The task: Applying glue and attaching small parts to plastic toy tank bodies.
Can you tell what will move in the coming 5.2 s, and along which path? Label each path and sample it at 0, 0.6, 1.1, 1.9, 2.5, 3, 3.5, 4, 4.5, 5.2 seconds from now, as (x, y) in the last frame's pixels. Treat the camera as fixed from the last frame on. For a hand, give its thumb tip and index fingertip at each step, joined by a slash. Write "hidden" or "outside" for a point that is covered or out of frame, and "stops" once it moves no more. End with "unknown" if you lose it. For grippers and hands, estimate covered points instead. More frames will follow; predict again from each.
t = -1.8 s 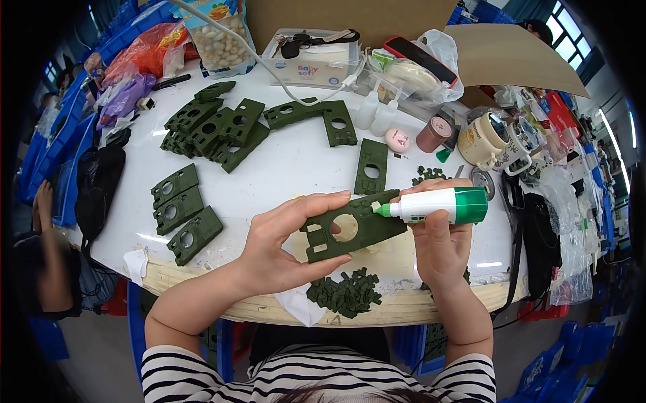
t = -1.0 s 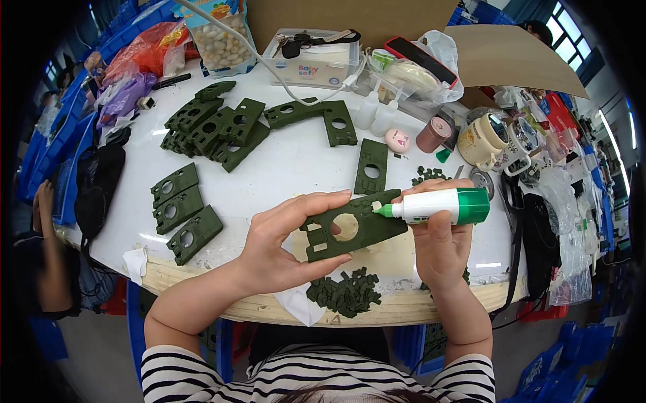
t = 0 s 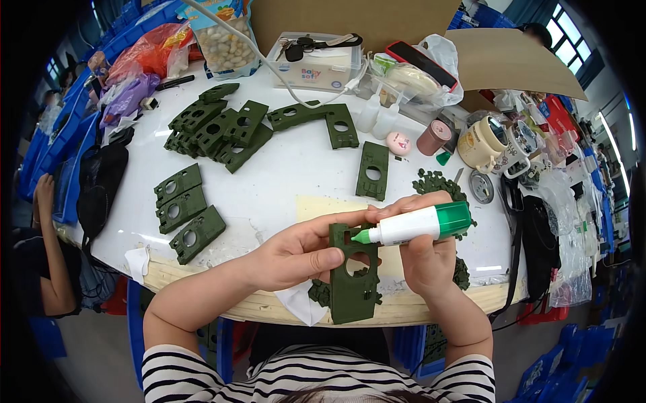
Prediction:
white and green glue bottle: (416, 225) (409, 228) (408, 228) (409, 230) (408, 232) (432, 213) stops
right hand: (418, 243)/(409, 204) (397, 249)/(399, 209) (395, 249)/(401, 209) (397, 251)/(398, 214) (395, 252)/(397, 215) (439, 223)/(424, 199) (435, 224)/(421, 200) (436, 226)/(421, 200) (434, 225)/(422, 201) (443, 224)/(425, 200)

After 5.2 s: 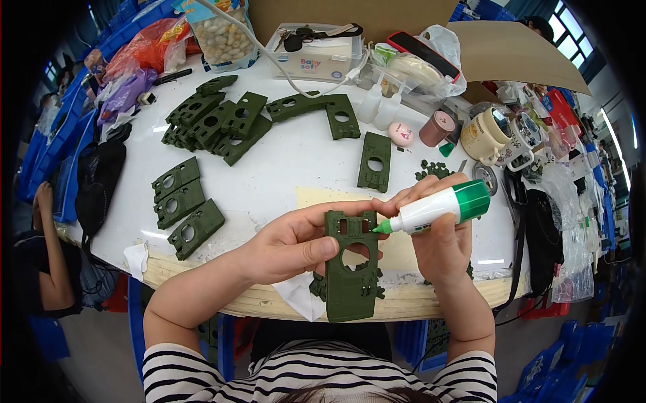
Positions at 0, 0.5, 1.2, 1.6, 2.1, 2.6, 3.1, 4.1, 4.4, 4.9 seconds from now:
white and green glue bottle: (435, 208) (458, 184) (453, 185) (457, 185) (456, 174) (455, 182) (461, 196) (446, 199) stops
green plastic tank body: (351, 265) (344, 251) (214, 257) (198, 233) stops
green plastic tank body: (244, 114) (244, 114) (244, 114) (244, 114) (243, 111) (360, 184) (359, 210) (360, 220) stops
left hand: (337, 239)/(370, 202) (327, 266)/(345, 188) (218, 276)/(189, 252) (208, 230)/(175, 206) (245, 132)/(232, 98) (333, 213)/(349, 142) (353, 249)/(353, 182) (352, 258)/(356, 192) stops
right hand: (448, 217)/(429, 192) (487, 181)/(453, 170) (479, 183)/(447, 168) (481, 181)/(452, 165) (481, 172)/(452, 157) (476, 180)/(447, 165) (475, 201)/(449, 180) (439, 208)/(443, 180) (440, 209)/(443, 181) (450, 207)/(445, 181)

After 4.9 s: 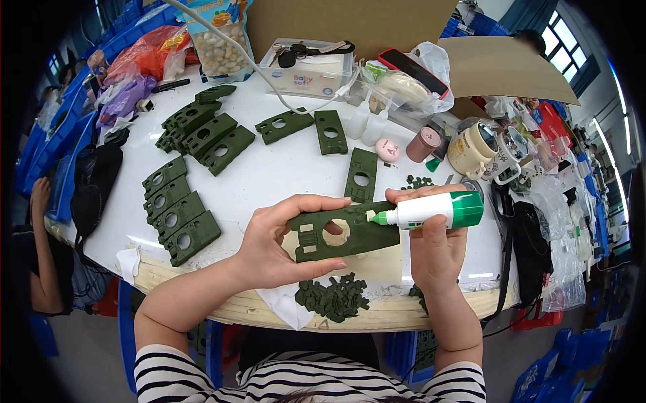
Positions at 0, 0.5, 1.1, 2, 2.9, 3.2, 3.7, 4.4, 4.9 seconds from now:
white and green glue bottle: (430, 211) (427, 212) (429, 213) (406, 225) (396, 232) (396, 232) (397, 234) (395, 235) (414, 223)
green plastic tank body: (344, 231) (344, 231) (345, 232) (346, 276) stops
left hand: (339, 267)/(343, 202) (340, 266)/(343, 202) (339, 267)/(343, 203) (334, 263)/(362, 221) (337, 264)/(363, 219) (335, 262)/(361, 221) (336, 262)/(361, 223) (335, 261)/(361, 219) (334, 260)/(362, 217)
right hand: (430, 218)/(427, 194) (421, 220)/(424, 198) (435, 222)/(422, 197) (409, 241)/(400, 209) (384, 252)/(388, 213) (386, 252)/(388, 212) (390, 255)/(389, 214) (387, 257)/(387, 216) (420, 237)/(408, 206)

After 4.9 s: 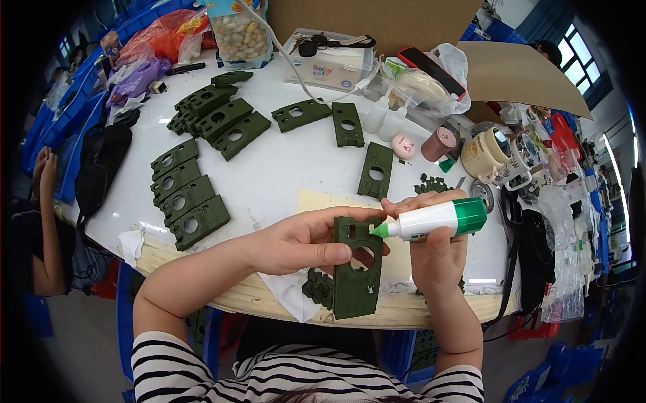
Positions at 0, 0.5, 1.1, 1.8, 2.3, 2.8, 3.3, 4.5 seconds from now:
white and green glue bottle: (432, 220) (438, 213) (435, 214) (435, 214) (435, 215) (449, 205) (459, 200) (403, 274)
green plastic tank body: (357, 267) (357, 265) (357, 265) (357, 264) (357, 264) (353, 259) (322, 164) (316, 149)
left hand: (349, 252)/(378, 211) (347, 250)/(379, 210) (348, 248)/(380, 212) (347, 245)/(379, 209) (347, 243)/(379, 209) (340, 239)/(371, 200) (326, 180)/(299, 137) (270, 126)/(304, 119)
right hand: (439, 233)/(426, 203) (441, 220)/(431, 196) (438, 221)/(430, 198) (444, 225)/(431, 198) (441, 224)/(429, 200) (474, 206)/(444, 190) (488, 198)/(453, 188) (416, 284)/(408, 263)

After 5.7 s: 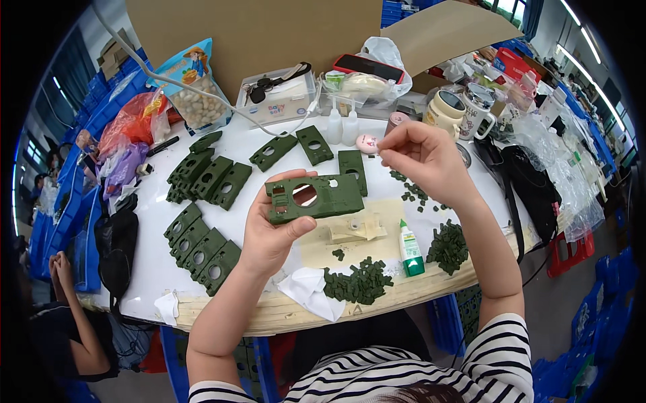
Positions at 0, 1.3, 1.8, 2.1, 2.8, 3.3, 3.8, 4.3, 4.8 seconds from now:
green plastic tank body: (314, 196) (331, 224) (332, 227) (333, 226) (332, 229) (328, 214) (300, 188) stops
small green plastic part: (381, 152) (359, 204) (358, 202) (358, 203) (356, 205) (345, 195) (311, 169) stops
left hand: (313, 222)/(298, 171) (345, 257)/(322, 207) (349, 263)/(324, 208) (349, 259)/(327, 209) (350, 260)/(326, 215) (340, 249)/(312, 197) (319, 212)/(286, 168) stops
right hand: (388, 153)/(385, 151) (365, 211)/(367, 206) (364, 212)/(364, 207) (364, 210)/(367, 207) (362, 212)/(371, 209) (387, 186)/(390, 187) (354, 272)/(354, 268) (342, 283)/(341, 279) (344, 281)/(340, 276)

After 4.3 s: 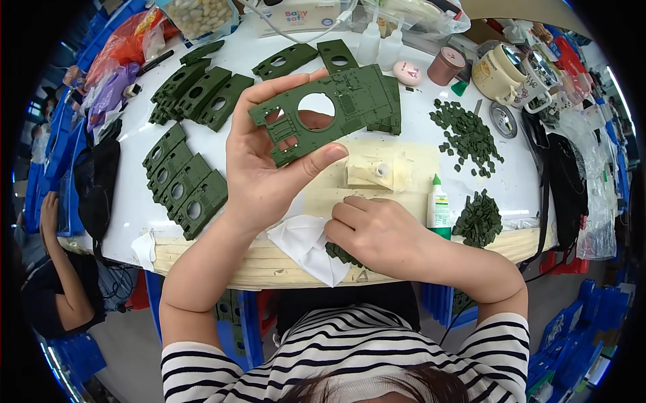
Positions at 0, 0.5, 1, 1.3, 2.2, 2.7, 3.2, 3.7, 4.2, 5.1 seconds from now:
green plastic tank body: (322, 113) (319, 112) (316, 109) (319, 111) (313, 109) (315, 111) (314, 111) (313, 110) (317, 116) (336, 130)
small green plastic part: (342, 87) (341, 86) (337, 83) (338, 84) (335, 81) (336, 83) (334, 82) (333, 81) (333, 87) (353, 105)
right hand: (349, 240)/(349, 235) (352, 238)/(348, 231) (351, 240)/(350, 235) (352, 245)/(345, 234) (359, 231)/(352, 223) (361, 240)/(359, 232) (358, 244)/(358, 234) (355, 245)/(356, 234) (380, 177)/(375, 165) (370, 176)/(378, 166)

